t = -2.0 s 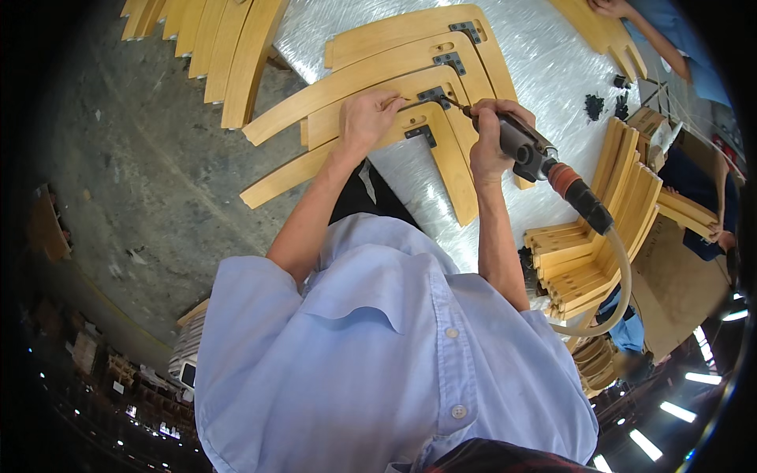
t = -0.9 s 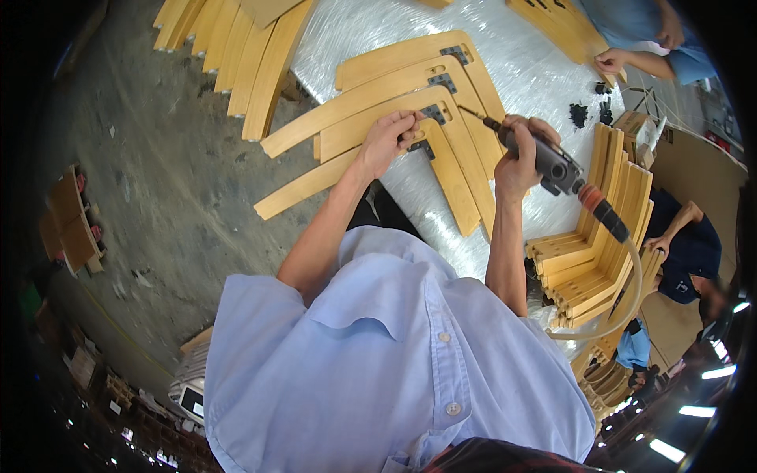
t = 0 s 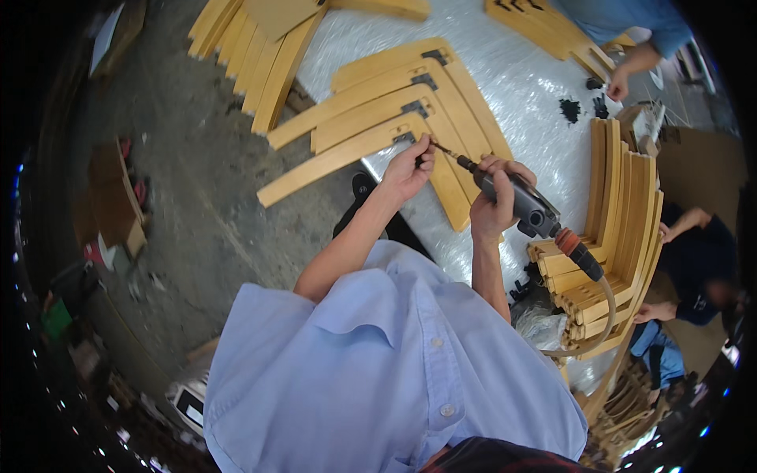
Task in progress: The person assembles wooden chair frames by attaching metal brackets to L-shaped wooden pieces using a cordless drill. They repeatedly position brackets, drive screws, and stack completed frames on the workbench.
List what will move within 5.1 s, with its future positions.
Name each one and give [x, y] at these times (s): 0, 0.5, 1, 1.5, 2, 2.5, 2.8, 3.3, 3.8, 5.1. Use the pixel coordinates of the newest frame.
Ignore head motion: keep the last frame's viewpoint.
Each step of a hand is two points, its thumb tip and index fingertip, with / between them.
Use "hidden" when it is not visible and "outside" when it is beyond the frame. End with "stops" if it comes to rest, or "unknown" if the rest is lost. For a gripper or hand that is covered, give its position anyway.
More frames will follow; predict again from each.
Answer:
power drill with orange collar and hose: [526, 205] [469, 184] [456, 172] [451, 166] [449, 144] [438, 144] [467, 153] [491, 185] [485, 191] [456, 172]
handful of small black screws: [420, 161] [407, 167] [403, 165] [403, 164] [399, 179] [386, 178] [387, 170] [394, 158] [404, 163] [409, 163]
left hand: [423, 136]/[431, 139] [409, 148]/[417, 147] [404, 145]/[409, 144] [404, 144]/[409, 144] [398, 168]/[409, 169] [388, 161]/[401, 162] [388, 153]/[397, 160] [400, 137]/[412, 142] [408, 140]/[416, 143] [412, 144]/[418, 143]
right hand: [498, 173]/[513, 164] [436, 156]/[449, 148] [421, 148]/[433, 138] [416, 143]/[426, 135] [410, 130]/[418, 121] [400, 132]/[406, 120] [431, 131]/[442, 118] [455, 155]/[469, 144] [451, 160]/[468, 151] [424, 147]/[437, 138]

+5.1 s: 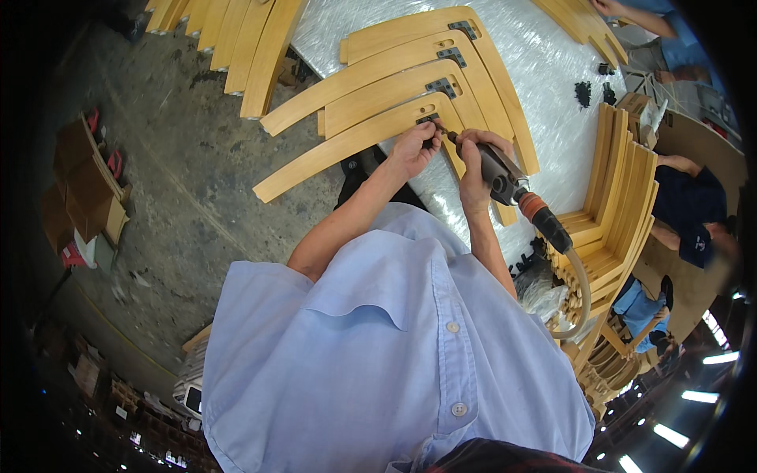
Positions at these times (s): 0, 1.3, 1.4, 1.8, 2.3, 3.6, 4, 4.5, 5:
power drill with orange collar and hose: [500, 176] [534, 172] [535, 178] [549, 214] [558, 213] [511, 193] [506, 179] [510, 149] [498, 144]
handful of small black screws: [427, 143] [414, 151] [414, 153] [429, 150] [432, 154] [432, 147] [432, 147] [422, 156] [414, 159]
left hand: [431, 123]/[438, 122] [418, 134]/[426, 138] [418, 133]/[427, 137] [436, 128]/[447, 132] [444, 134]/[449, 138] [438, 127]/[447, 127] [438, 126]/[447, 128] [426, 137]/[435, 141] [414, 139]/[425, 145]
right hand: [467, 143]/[482, 135] [500, 130]/[517, 121] [502, 138]/[519, 130] [512, 171]/[530, 164] [524, 175]/[539, 167] [480, 158]/[495, 152] [470, 146]/[486, 139] [467, 124]/[482, 114] [459, 120]/[469, 113]

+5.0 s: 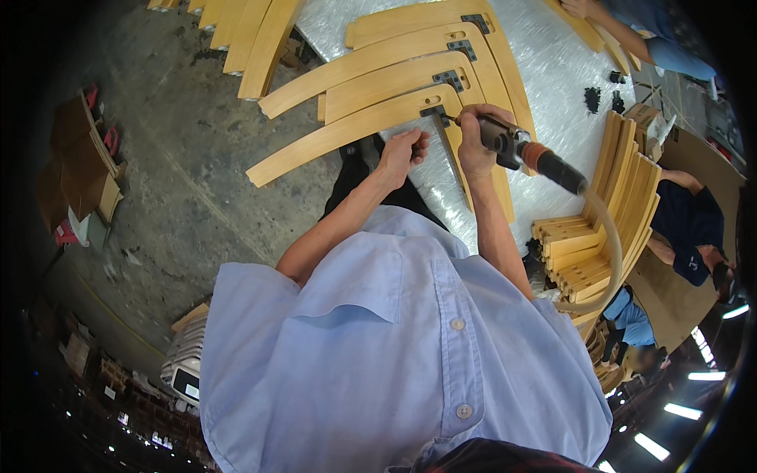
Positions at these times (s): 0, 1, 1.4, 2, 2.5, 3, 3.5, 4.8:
power drill with orange collar and hose: [506, 142] [492, 308] [491, 289] [500, 264] [503, 271] stops
L-shaped wooden piece with metal bracket: [453, 61] [453, 61] [453, 61] [453, 61] [453, 61] [457, 93] [566, 64] outside
L-shaped wooden piece with metal bracket: [441, 95] [441, 95] [441, 95] [441, 95] [441, 95] [434, 116] [396, 114] outside
handful of small black screws: [416, 149] [430, 206] [533, 293] hidden hidden hidden hidden hidden
left hand: [418, 129]/[428, 136] [441, 197]/[441, 205] [546, 295]/[535, 292] [518, 297]/[510, 291] [330, 177]/[311, 150] [298, 181]/[294, 166] [242, 209]/[241, 188] [286, 34]/[290, 29]
right hand: [466, 113]/[478, 107] [497, 296]/[494, 287] [495, 270]/[491, 259] [501, 252]/[498, 233] [496, 211]/[520, 202] [485, 234]/[506, 228] [495, 265]/[498, 259] [271, 44]/[295, 60]

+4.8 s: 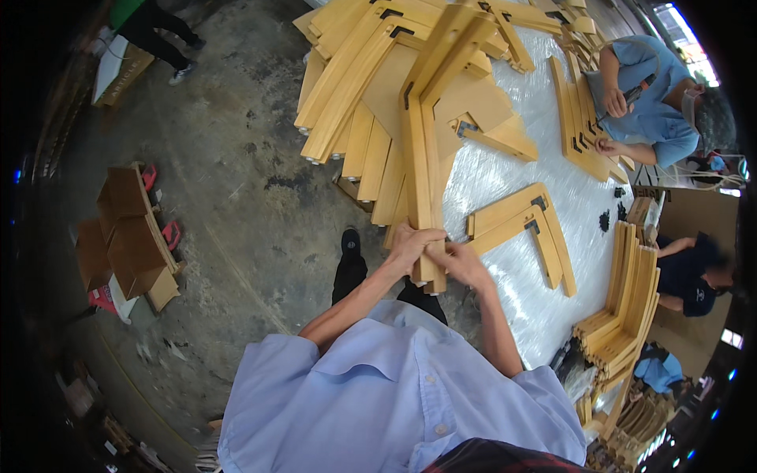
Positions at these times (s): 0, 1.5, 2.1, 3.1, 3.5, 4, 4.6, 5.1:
L-shaped wooden piece with metal bracket: [538, 190] [538, 190] [538, 190] [537, 194] [569, 222] [576, 239] [561, 241] [472, 124]
L-shaped wooden piece with metal bracket: [533, 215] [533, 215] [533, 215] [526, 223] [535, 245] [559, 226] [552, 225] [465, 102]
L-shaped wooden piece with metal bracket: [431, 104] [409, 58] [415, 57] [417, 51] stops
L-shaped wooden piece with metal bracket: [412, 98] [409, 45] [417, 45] [410, 36] stops
left hand: [441, 233]/[435, 223] [341, 121]/[311, 105] [341, 121]/[318, 105] [427, 270]/[434, 241] [446, 315]/[439, 297] [523, 305]/[508, 293] [494, 305]/[486, 281] [403, 236]/[387, 216]
right hand: [434, 242]/[439, 248] [396, 82]/[411, 84] [406, 72]/[423, 66] [546, 297]/[557, 292] [539, 331]/[535, 325] [509, 317]/[501, 305] [579, 241]/[569, 237] [512, 120]/[506, 115]

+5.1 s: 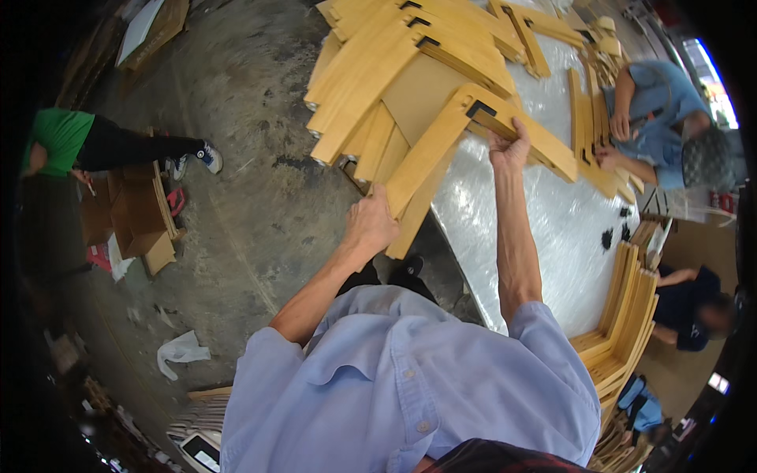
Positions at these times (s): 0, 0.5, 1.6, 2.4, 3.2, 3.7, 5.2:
L-shaped wooden piece with metal bracket: [472, 116] [427, 77] [436, 75] stops
L-shaped wooden piece with metal bracket: [470, 96] [426, 60] [418, 60] stops
plain L-shaped wooden piece: hidden hidden hidden [631, 366] [613, 361] [626, 356] [549, 268]
plain L-shaped wooden piece: hidden hidden hidden [625, 362] [613, 359] [625, 355] [553, 266]
plain L-shaped wooden piece: hidden hidden hidden [614, 357] [601, 352] [610, 351] [545, 252]
plain L-shaped wooden piece: hidden hidden hidden [611, 354] [599, 348] [605, 348] [539, 257]
left hand: [392, 220]/[378, 199] [359, 128]/[323, 97] [512, 209]/[509, 182] [652, 278]/[642, 260] [646, 265]/[637, 253] [643, 263]/[630, 254] [469, 314]/[452, 298]
right hand: [516, 118]/[511, 115] [448, 89]/[443, 95] [571, 365]/[568, 372] [582, 391]/[574, 385] [572, 392]/[564, 385] [576, 402]/[570, 394] [508, 308]/[516, 291]

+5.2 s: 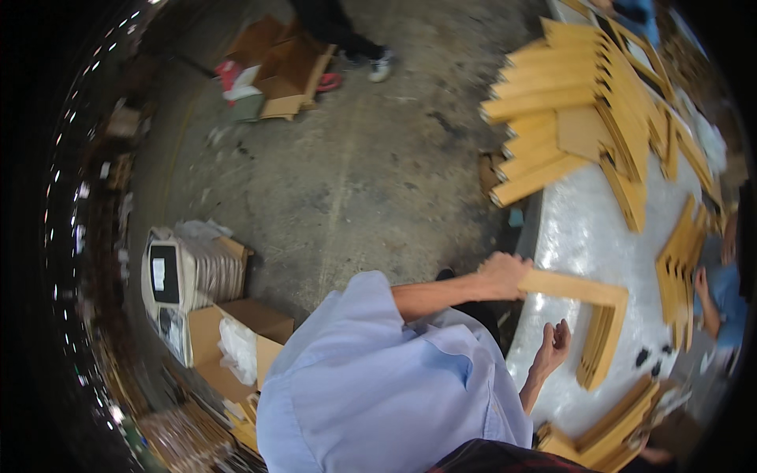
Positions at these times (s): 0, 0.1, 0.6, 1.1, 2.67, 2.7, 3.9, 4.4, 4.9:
plain L-shaped wooden piece: [616, 296] [621, 301] [680, 298] [641, 267] [640, 265] [640, 265] [632, 274] [630, 281] [630, 281]
plain L-shaped wooden piece: [610, 311] [610, 311] [616, 297] [620, 291] [616, 278] stops
plain L-shaped wooden piece: [603, 312] [603, 312] [603, 312] [603, 312] [627, 292] [621, 294] [597, 295] stops
plain L-shaped wooden piece: [596, 312] [596, 312] [596, 312] [596, 312] [596, 295] [593, 298] [579, 308] stops
left hand: [524, 298]/[522, 271] [531, 307]/[528, 279] [557, 318]/[565, 288] [561, 287]/[575, 262] [554, 299]/[569, 282] [551, 300]/[566, 284] [552, 313]/[575, 298] [548, 302]/[575, 295] [549, 309]/[572, 298]
right hand: [553, 325]/[565, 321] [559, 310]/[564, 304] [617, 337]/[634, 333] [625, 329]/[639, 327] [583, 373]/[609, 356] [582, 375]/[607, 357] [612, 303]/[619, 307] [604, 320]/[612, 329] [477, 428]/[480, 433]

